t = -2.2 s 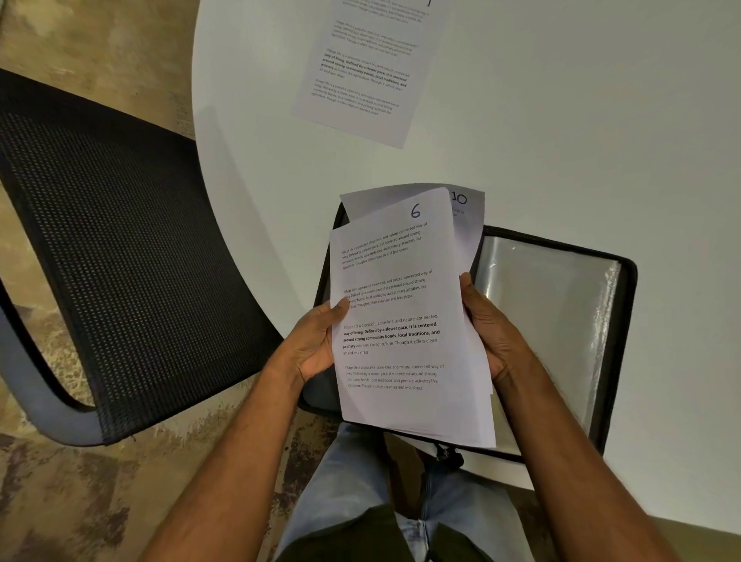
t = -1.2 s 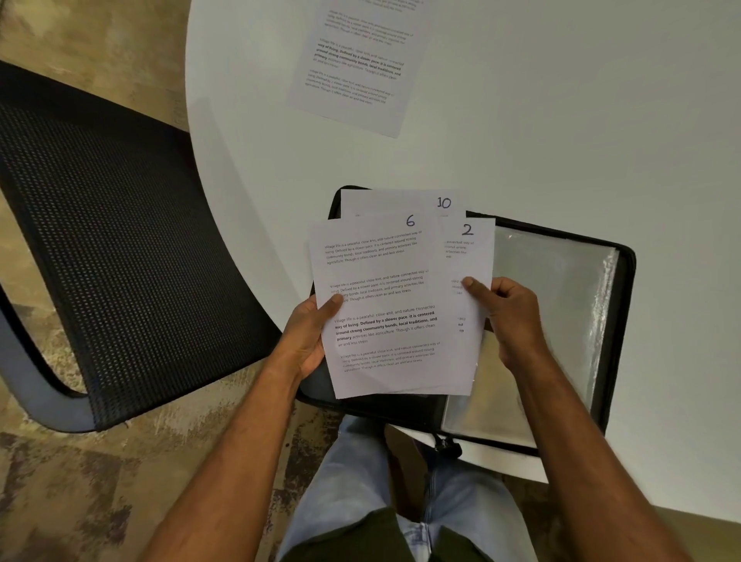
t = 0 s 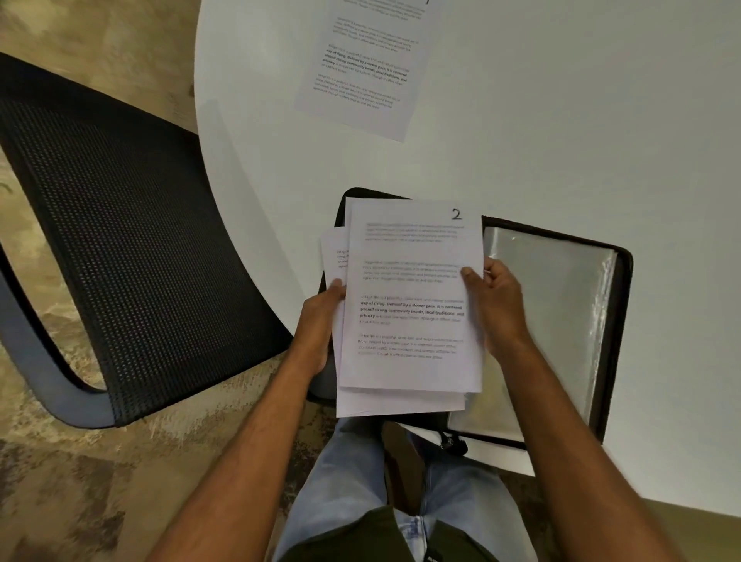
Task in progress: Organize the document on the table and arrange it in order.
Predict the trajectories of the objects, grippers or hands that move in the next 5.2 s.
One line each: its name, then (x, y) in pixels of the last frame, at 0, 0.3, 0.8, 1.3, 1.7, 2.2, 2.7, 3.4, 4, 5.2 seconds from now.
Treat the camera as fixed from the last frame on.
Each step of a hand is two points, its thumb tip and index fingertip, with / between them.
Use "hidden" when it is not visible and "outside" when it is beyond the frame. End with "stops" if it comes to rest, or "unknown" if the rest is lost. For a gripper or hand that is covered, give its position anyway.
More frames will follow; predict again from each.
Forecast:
stack of numbered printed sheets: (388, 348) (388, 348) (398, 322) (402, 303) (401, 372) (404, 279) (404, 284) (406, 280) (403, 274) (448, 290)
printed sheet numbered 2: (413, 294) (403, 294) (404, 294) (406, 305) (419, 266) (487, 146) (485, 110) (479, 89) stops
left hand: (342, 282)/(360, 289) (353, 293)/(362, 294) (357, 296)/(363, 293) (352, 289)/(364, 292) (357, 284)/(365, 281) (353, 272)/(361, 269) (352, 278)/(360, 274) (355, 271)/(363, 269) (354, 267)/(362, 264) (381, 276)/(367, 245)
right hand: (465, 271)/(465, 265) (449, 277)/(472, 245) (442, 281)/(474, 245) (452, 284)/(451, 273) (478, 246)/(473, 249) (530, 143)/(531, 158) (481, 144)/(509, 119) (453, 133)/(486, 104) (474, 121)/(504, 100) (504, 290)/(521, 268)

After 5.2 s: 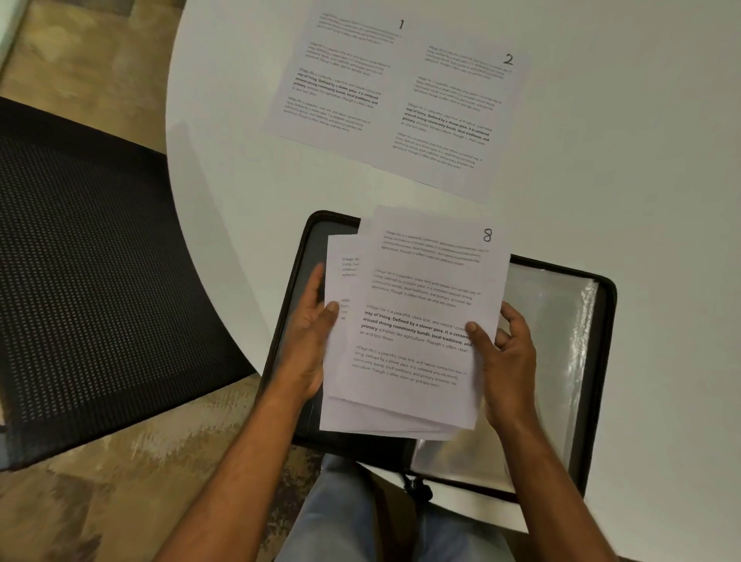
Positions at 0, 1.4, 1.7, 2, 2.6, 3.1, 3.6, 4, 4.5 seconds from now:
stack of numbered printed sheets: (411, 322) (499, 380) (528, 399) (541, 409) (538, 414) (504, 387) (440, 314) (443, 304) (438, 279)
printed sheet numbered 3: hidden (507, 274) (541, 280) (553, 311) (552, 312) (513, 286) (581, 312) (593, 299) (645, 281)
left hand: (339, 306)/(328, 272) (416, 346)/(427, 329) (420, 349)/(442, 336) (433, 358)/(448, 346) (428, 357)/(443, 342) (409, 335)/(422, 318) (375, 304)/(389, 277) (377, 300)/(396, 280) (371, 281)/(384, 264)
right hand: (472, 324)/(491, 301) (594, 384)/(600, 356) (682, 383)/(649, 351) (672, 379)/(679, 326) (664, 359)/(703, 295) (616, 319)/(620, 319) (614, 282)/(605, 284) (619, 270)/(606, 265) outside

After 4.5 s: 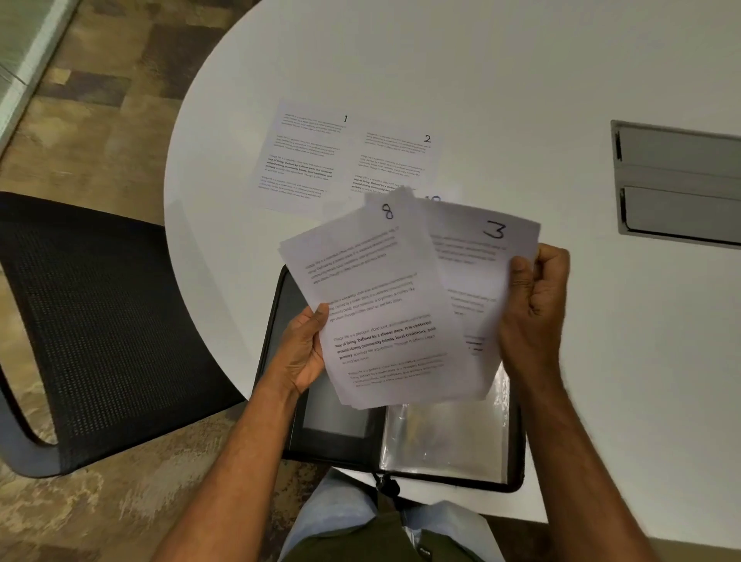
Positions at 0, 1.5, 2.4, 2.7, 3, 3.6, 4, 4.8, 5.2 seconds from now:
stack of numbered printed sheets: (376, 304) (388, 353) (399, 325) (394, 322) (391, 321) (400, 329) (399, 328) (439, 333) (507, 356)
printed sheet numbered 3: (477, 290) (392, 341) (397, 316) (392, 312) (391, 311) (405, 323) (402, 325) (440, 324) (504, 349)
left hand: (326, 309)/(337, 296) (326, 294)/(348, 297) (346, 308)/(354, 300) (343, 304)/(351, 296) (341, 306)/(349, 297) (355, 307)/(365, 300) (352, 308)/(362, 301) (386, 313)/(393, 305) (443, 338)/(447, 327)
right hand: (524, 259)/(522, 258) (466, 287)/(466, 289) (454, 294)/(479, 257) (453, 290)/(478, 257) (453, 282)/(482, 248) (436, 266)/(459, 230) (452, 267)/(456, 250) (512, 281)/(525, 272) (598, 303)/(600, 267)

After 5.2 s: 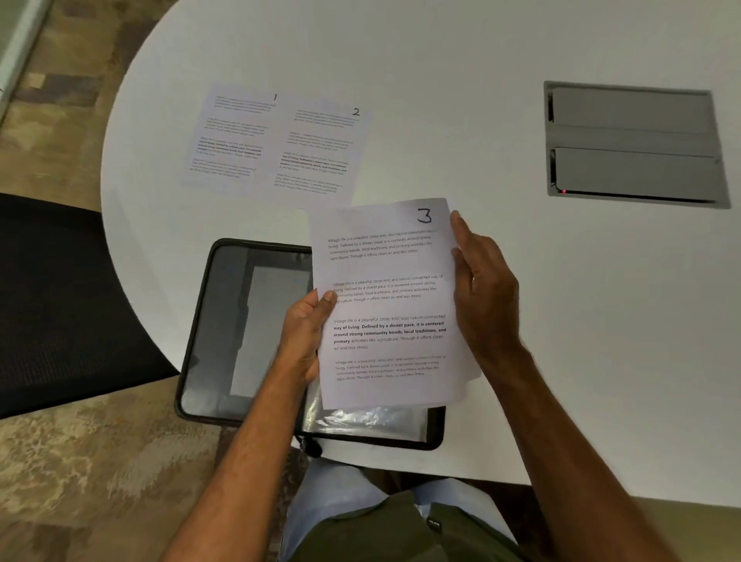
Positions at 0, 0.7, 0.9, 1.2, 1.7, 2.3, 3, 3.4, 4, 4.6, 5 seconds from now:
stack of numbered printed sheets: (389, 311) (442, 328) (440, 332) (416, 332) (358, 291) (336, 281) (342, 285) stops
printed sheet numbered 3: (387, 304) (438, 318) (448, 325) (447, 315) (405, 285) (433, 199) (419, 156) (415, 154) (408, 155) (408, 146) (410, 150)
left hand: (337, 298)/(346, 289) (383, 318)/(388, 307) (389, 321)/(394, 312) (377, 319)/(380, 308) (339, 284)/(340, 276) (300, 269)/(303, 263) (303, 273)/(307, 269) (305, 276)/(310, 272) stops
right hand: (460, 251)/(464, 216) (504, 270)/(507, 272) (517, 276)/(517, 276) (516, 270)/(511, 282) (457, 272)/(460, 280) (484, 206)/(475, 212) (454, 157)/(472, 137) (408, 185)/(431, 159) (388, 181)/(409, 153) (347, 179)/(359, 146) (366, 182)/(389, 152)

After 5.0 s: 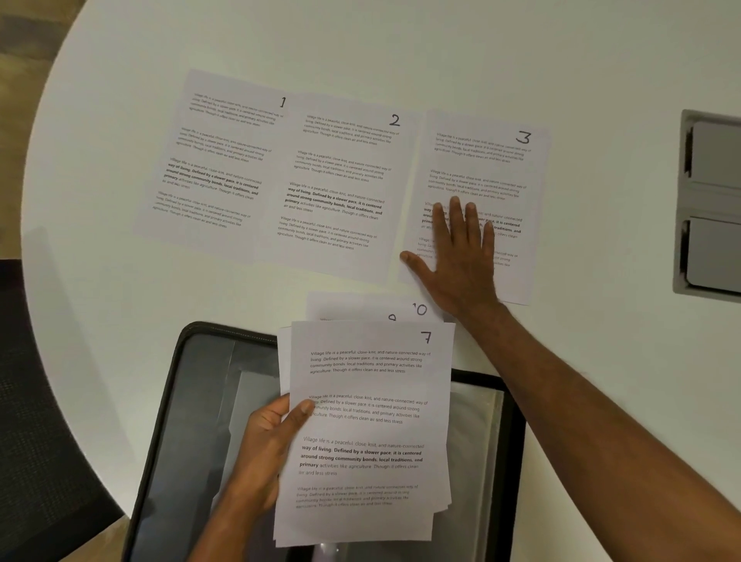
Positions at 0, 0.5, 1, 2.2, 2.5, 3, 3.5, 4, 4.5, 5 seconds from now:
stack of numbered printed sheets: (365, 426) (377, 421) (420, 544) outside outside outside outside outside outside outside
left hand: (312, 411)/(320, 396) (316, 413)/(327, 397) (334, 504)/(351, 459) outside outside outside/(486, 507) outside/(507, 521) outside/(496, 509) outside/(493, 522) outside/(494, 531)
right hand: (409, 253)/(445, 207) (497, 309)/(500, 288) (537, 525)/(542, 481) outside outside outside outside outside outside outside

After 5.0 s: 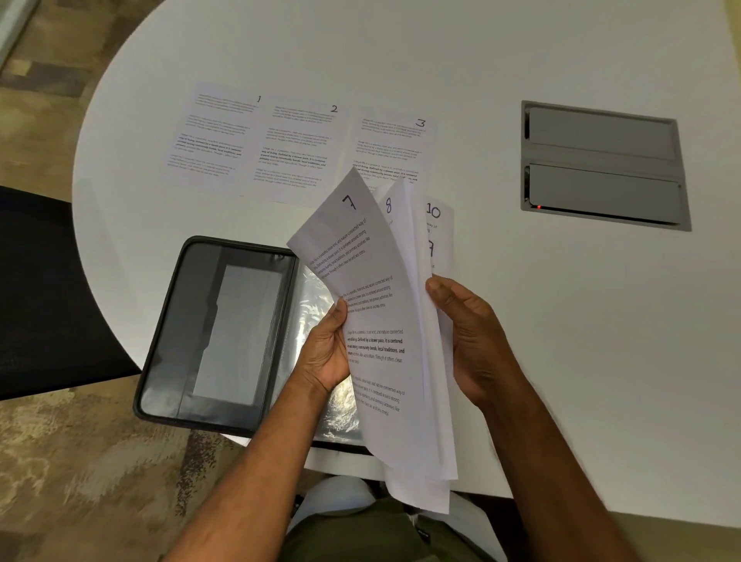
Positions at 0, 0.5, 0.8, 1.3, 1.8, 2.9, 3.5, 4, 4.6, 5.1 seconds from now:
stack of numbered printed sheets: (389, 331) (397, 328) (395, 327) (394, 329) (392, 330) (398, 337) (400, 340) (407, 338) (426, 316) (429, 308)
left hand: (359, 304)/(370, 291) (363, 298)/(373, 287) (366, 299)/(376, 286) (364, 296)/(373, 286) (362, 299)/(373, 294) (365, 310)/(377, 299) (368, 312)/(379, 301) (375, 304)/(384, 294) (387, 301)/(395, 289) (390, 301)/(394, 291)
right hand: (428, 288)/(416, 281) (415, 286)/(429, 263) (423, 273)/(417, 269) (427, 278)/(408, 272) (420, 286)/(405, 286) (434, 242)/(415, 251) (427, 237)/(416, 243) (438, 267)/(458, 277) (478, 246)/(473, 245) (470, 267)/(468, 233)

